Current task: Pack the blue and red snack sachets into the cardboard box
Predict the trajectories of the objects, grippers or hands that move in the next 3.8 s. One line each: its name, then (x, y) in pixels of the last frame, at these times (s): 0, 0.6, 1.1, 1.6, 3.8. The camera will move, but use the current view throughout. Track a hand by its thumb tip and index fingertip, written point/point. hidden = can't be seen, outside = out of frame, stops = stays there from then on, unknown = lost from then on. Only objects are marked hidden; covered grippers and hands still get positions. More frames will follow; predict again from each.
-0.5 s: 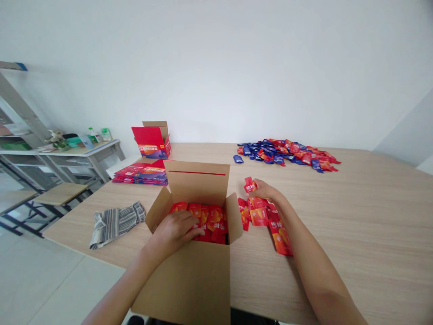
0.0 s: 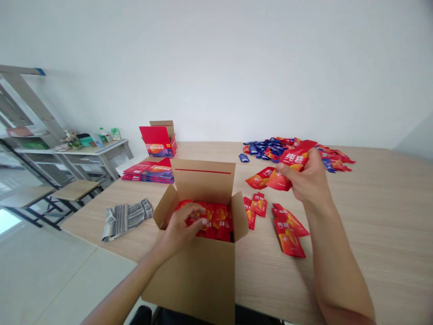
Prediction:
red snack sachet: (290, 166) (228, 199) (224, 199) (219, 214) (223, 225)
red snack sachet: (259, 204) (259, 204) (259, 204) (259, 204) (263, 170)
left hand: (207, 219)/(204, 214) (223, 220)/(211, 228) (216, 234)/(213, 230) (216, 210)/(212, 205) (191, 209)/(199, 195)
right hand: (274, 164)/(296, 156) (217, 195)/(227, 188) (221, 190)/(226, 189) (213, 204)/(210, 189) (267, 164)/(278, 165)

